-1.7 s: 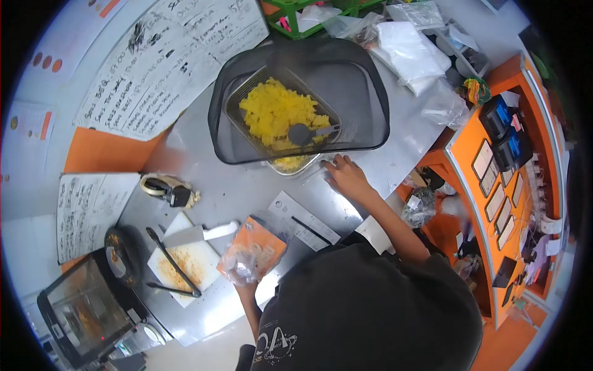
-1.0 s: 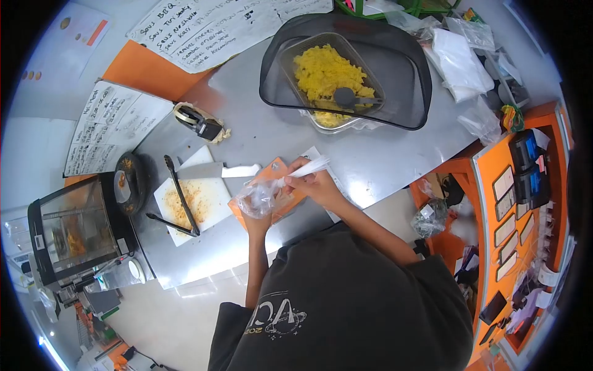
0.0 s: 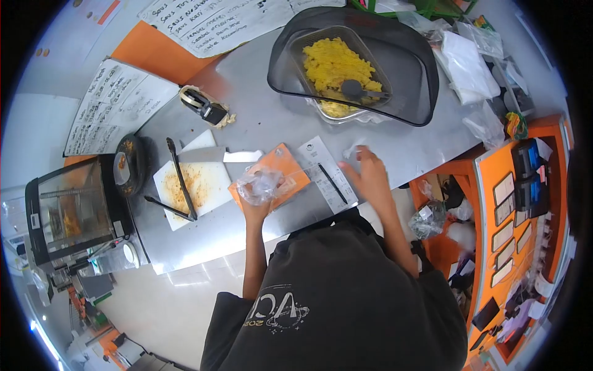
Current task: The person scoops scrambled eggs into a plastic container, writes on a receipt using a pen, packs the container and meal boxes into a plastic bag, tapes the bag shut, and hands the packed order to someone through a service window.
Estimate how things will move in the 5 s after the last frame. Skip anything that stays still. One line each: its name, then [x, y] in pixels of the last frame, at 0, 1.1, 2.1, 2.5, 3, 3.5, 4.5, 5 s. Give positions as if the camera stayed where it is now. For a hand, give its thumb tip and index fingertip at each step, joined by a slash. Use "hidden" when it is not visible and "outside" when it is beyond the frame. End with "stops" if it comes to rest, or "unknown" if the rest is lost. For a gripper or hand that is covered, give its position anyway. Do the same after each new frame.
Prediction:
clear plastic bag with orange meal boxes: [269, 182] [263, 188] [260, 185] [260, 184] [262, 186] [260, 186] [264, 186] [260, 191]
left hand: [279, 180]/[268, 176] [257, 209]/[263, 194] [261, 205]/[254, 197] [262, 206]/[254, 197] [262, 204]/[253, 198] [261, 203]/[250, 197] [268, 198]/[262, 191] [255, 202]/[251, 194]
right hand: [340, 164]/[351, 152] [271, 194]/[260, 192] [272, 196]/[266, 192] [269, 198]/[263, 194] [269, 209]/[264, 199] [276, 197]/[273, 192] [292, 192]/[287, 186] [289, 175]/[292, 158]

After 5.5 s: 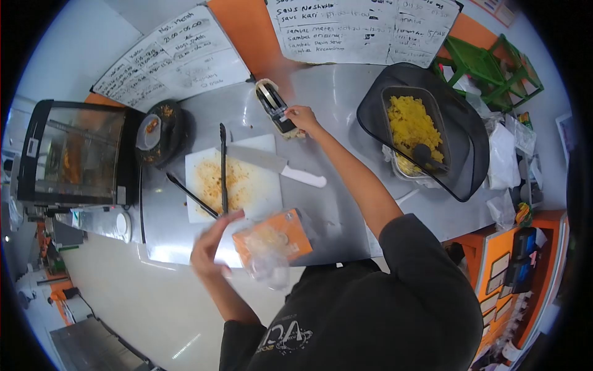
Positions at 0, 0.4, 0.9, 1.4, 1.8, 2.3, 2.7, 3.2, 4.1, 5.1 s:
clear plastic bag with orange meal boxes: [271, 244] [271, 244] [271, 244] [271, 244] [271, 244] [271, 244] [271, 244] [267, 238] [261, 240] [513, 315]
white paper receipt: [372, 241] [372, 241] [372, 241] [372, 241] [372, 241] [372, 241] [372, 241] [317, 241] [301, 259] [499, 341]
left hand: [228, 232]/[239, 209] [269, 123]/[289, 124] [291, 127]/[291, 127] [338, 145]/[335, 142] [335, 202]/[333, 200] [314, 223]/[312, 221] [303, 312]/[304, 309] [266, 262]/[262, 261] [256, 250]/[245, 249] [517, 300]/[514, 302]
right hand: [286, 113]/[289, 114] [284, 118]/[285, 121] [326, 191]/[328, 190] [389, 181]/[395, 188] [389, 188]/[389, 187] [418, 171]/[425, 174] [370, 237]/[376, 232] [294, 207]/[299, 206] [259, 264]/[242, 254] [510, 350]/[511, 338]

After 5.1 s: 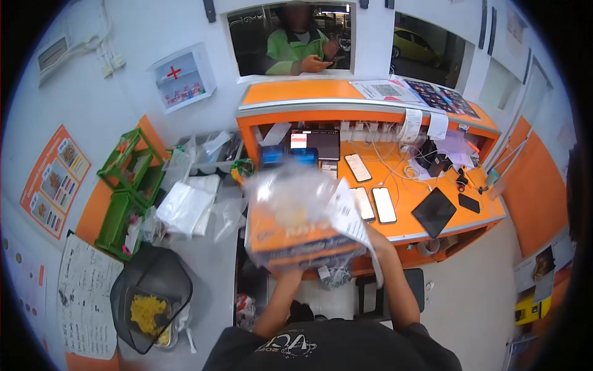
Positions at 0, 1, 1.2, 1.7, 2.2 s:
clear plastic bag with orange meal boxes: [301, 221] [309, 78] [310, 78] [309, 79] [304, 77]
white paper receipt: [352, 221] [343, 86] [345, 86] [339, 85] [331, 80]
left hand: [276, 225]/[290, 217] [277, 74]/[290, 72] [278, 74]/[291, 72] [274, 74]/[286, 73] [259, 75]/[258, 79]

